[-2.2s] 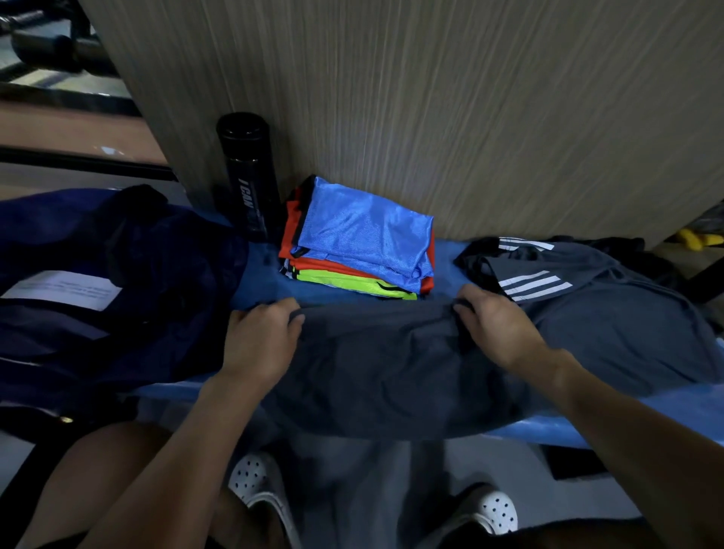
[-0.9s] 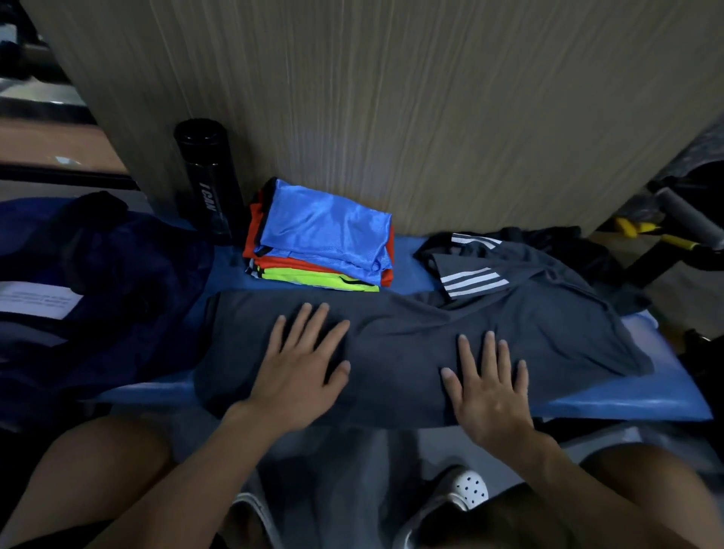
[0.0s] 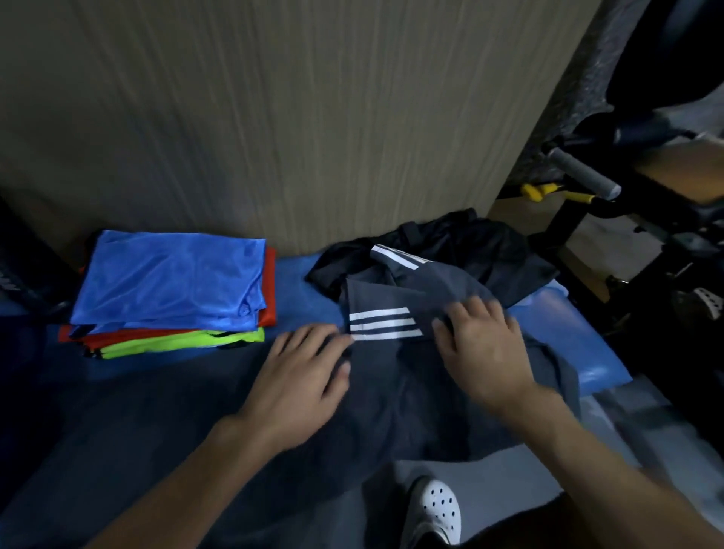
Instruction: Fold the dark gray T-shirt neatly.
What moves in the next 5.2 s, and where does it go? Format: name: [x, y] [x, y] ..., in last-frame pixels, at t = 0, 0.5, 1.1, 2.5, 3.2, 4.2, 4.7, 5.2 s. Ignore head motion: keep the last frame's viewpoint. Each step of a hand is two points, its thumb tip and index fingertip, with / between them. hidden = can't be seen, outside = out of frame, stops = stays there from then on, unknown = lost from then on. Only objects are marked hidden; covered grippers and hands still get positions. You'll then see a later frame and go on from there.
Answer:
dark gray T-shirt with white stripes: [362, 402] [396, 366] [398, 362] [404, 360] [408, 344] [390, 380] [385, 401] [413, 401]
left hand: [345, 365]/[349, 344] [402, 250]/[389, 253] [389, 247]/[404, 239] [406, 245]/[390, 227] [420, 221]/[431, 210] [404, 323]/[412, 320] [453, 345]/[455, 332] [520, 334]/[536, 314]
right hand: [436, 320]/[448, 318] [446, 265]/[451, 250] [437, 281]/[438, 274] [449, 254]/[456, 246] [441, 231]/[460, 211] [483, 325]/[476, 314] [494, 357]/[491, 336] [547, 371]/[558, 360]

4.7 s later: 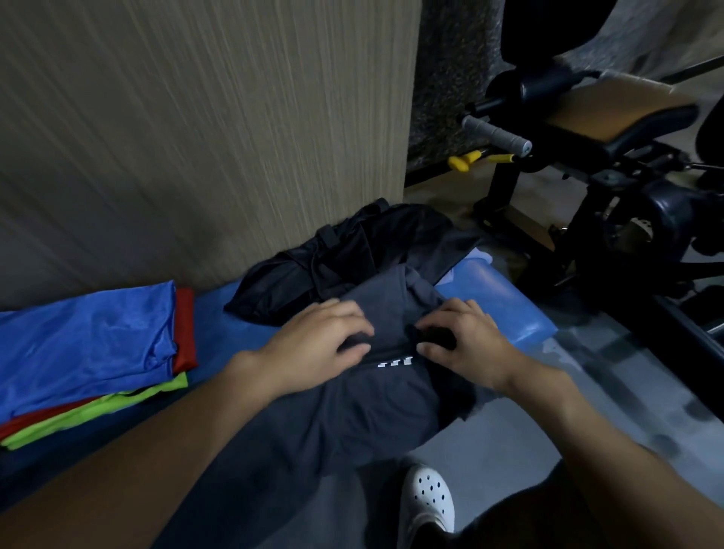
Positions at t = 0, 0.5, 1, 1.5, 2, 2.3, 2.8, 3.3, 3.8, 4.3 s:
dark gray T-shirt with white stripes: [311, 419] [350, 408] [340, 409] [339, 398] [235, 453] [211, 477] [213, 449] [195, 463] [176, 497] [166, 509]
left hand: [369, 345]/[373, 330] [444, 314]/[457, 290] [444, 314]/[470, 284] [433, 310]/[434, 307] [305, 355]/[319, 351] [272, 358]/[293, 347] [308, 388]/[308, 338] [235, 416]/[244, 372] outside outside
right hand: [415, 346]/[412, 324] [475, 345]/[485, 330] [480, 343]/[471, 328] [480, 356]/[491, 356] [344, 452]/[340, 433] [319, 425]/[321, 404] [322, 381]/[333, 349] [322, 384]/[331, 353] [4, 519]/outside outside

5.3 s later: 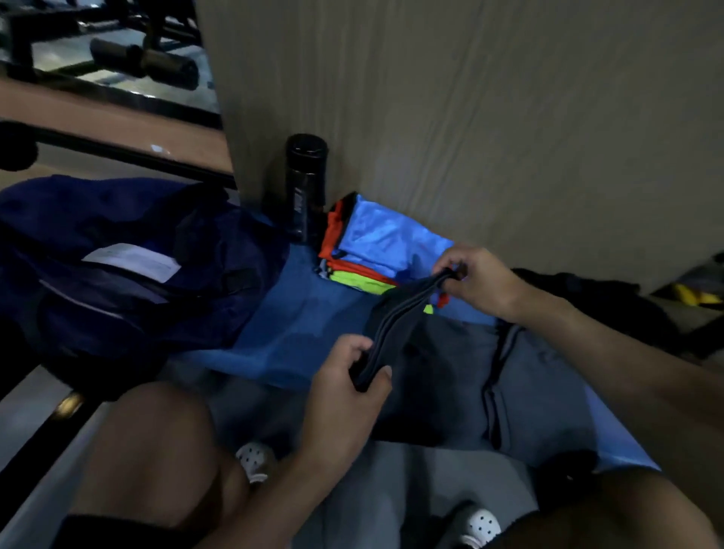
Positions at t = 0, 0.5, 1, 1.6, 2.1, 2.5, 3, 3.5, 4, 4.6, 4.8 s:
dark gray T-shirt with white stripes: [464, 379] [483, 384] [483, 385] [480, 387] [480, 385] [487, 385] [524, 369] [564, 356] [549, 366] [537, 379] [541, 381]
left hand: [389, 368]/[377, 354] [505, 390]/[500, 384] [496, 403]/[488, 360] [540, 364]/[573, 330] [547, 349]/[578, 349] [542, 345]/[563, 339] [555, 289]/[559, 283] [510, 295]/[539, 282] [501, 323]/[527, 304] [535, 331]/[536, 315] [531, 334]/[527, 311]
right hand: [446, 286]/[436, 283] [507, 322]/[491, 321] [542, 368]/[554, 347] [564, 411]/[589, 410] [581, 421]/[593, 426] [586, 416]/[612, 427] [638, 379]/[649, 381] [612, 384]/[611, 370] [579, 393]/[574, 386] [618, 397]/[608, 407] [634, 416]/[628, 425]

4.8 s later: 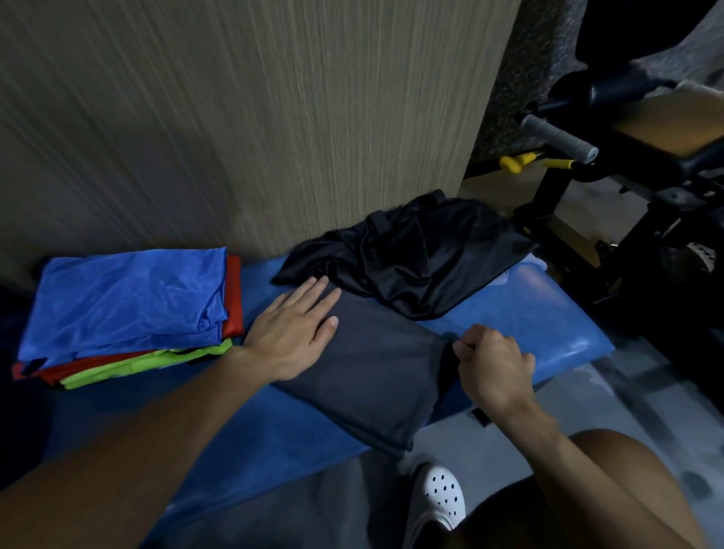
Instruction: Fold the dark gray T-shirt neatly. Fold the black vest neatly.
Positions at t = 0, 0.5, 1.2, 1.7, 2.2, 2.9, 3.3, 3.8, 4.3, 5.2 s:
dark gray T-shirt with white stripes: [362, 364] [356, 383] [349, 397] [337, 400] [288, 378] [135, 299] [130, 302] [108, 301] stops
left hand: [334, 316]/[336, 283] [342, 345]/[343, 302] [313, 391]/[301, 349] [300, 403]/[270, 352] [242, 391]/[198, 325] [36, 276]/[56, 249] [89, 299]/[94, 259] [159, 257]/[171, 240] [384, 279]/[379, 246] [370, 161]/[378, 161]
right hand: [467, 340]/[465, 354] [381, 360]/[399, 333] [378, 373]/[387, 324] [377, 374]/[394, 312] [338, 344]/[353, 275] [177, 280]/[196, 236] [128, 299]/[141, 264] [276, 297]/[292, 268] [440, 280]/[435, 287] [485, 179]/[487, 191]

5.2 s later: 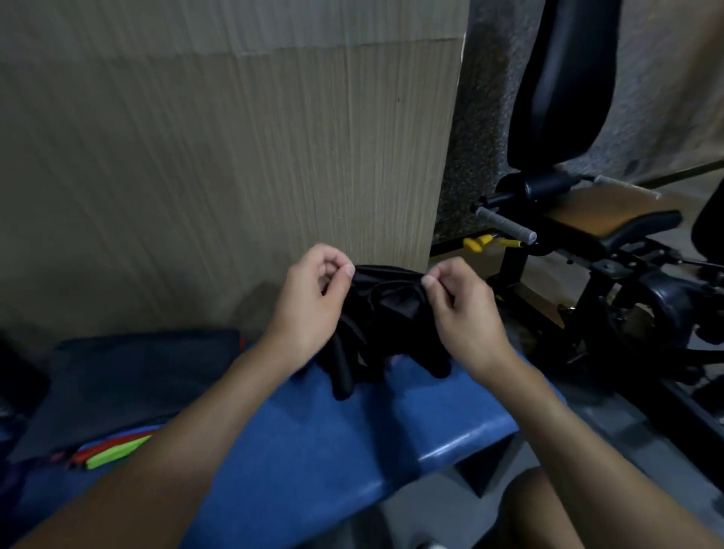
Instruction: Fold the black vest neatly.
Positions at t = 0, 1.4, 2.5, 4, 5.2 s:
black satin vest: [385, 323] [304, 503] [384, 476] [347, 509] [343, 500]
left hand: [347, 269]/[352, 272] [307, 216]/[315, 269] [368, 387]/[357, 346] [386, 376]/[346, 329] [361, 396]/[320, 332]
right hand: [427, 277]/[429, 285] [343, 477]/[373, 429] [408, 253]/[391, 282] [419, 245]/[430, 293] [399, 286]/[397, 304]

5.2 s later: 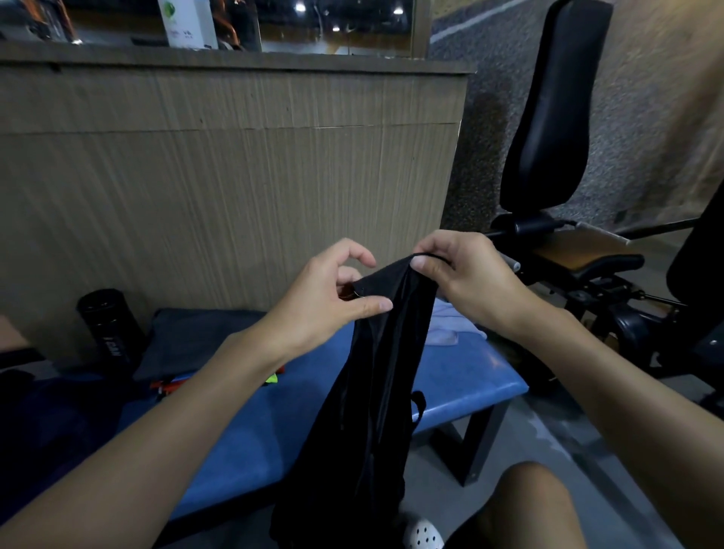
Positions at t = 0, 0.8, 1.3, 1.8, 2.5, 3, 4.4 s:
black satin vest: [362, 413] [388, 415] [392, 408] [415, 412] [395, 400] [382, 400] [374, 416]
left hand: [391, 303]/[376, 273] [384, 279]/[386, 277] [387, 270]/[387, 256] [399, 335]/[407, 340] [318, 352]/[330, 346] [333, 298]/[342, 295] [363, 300]/[366, 277]
right hand: [411, 259]/[410, 265] [407, 254]/[406, 262] [395, 256]/[399, 264] [405, 254]/[418, 263] [485, 222]/[489, 233] [413, 282]/[420, 290] [377, 307]/[384, 319]

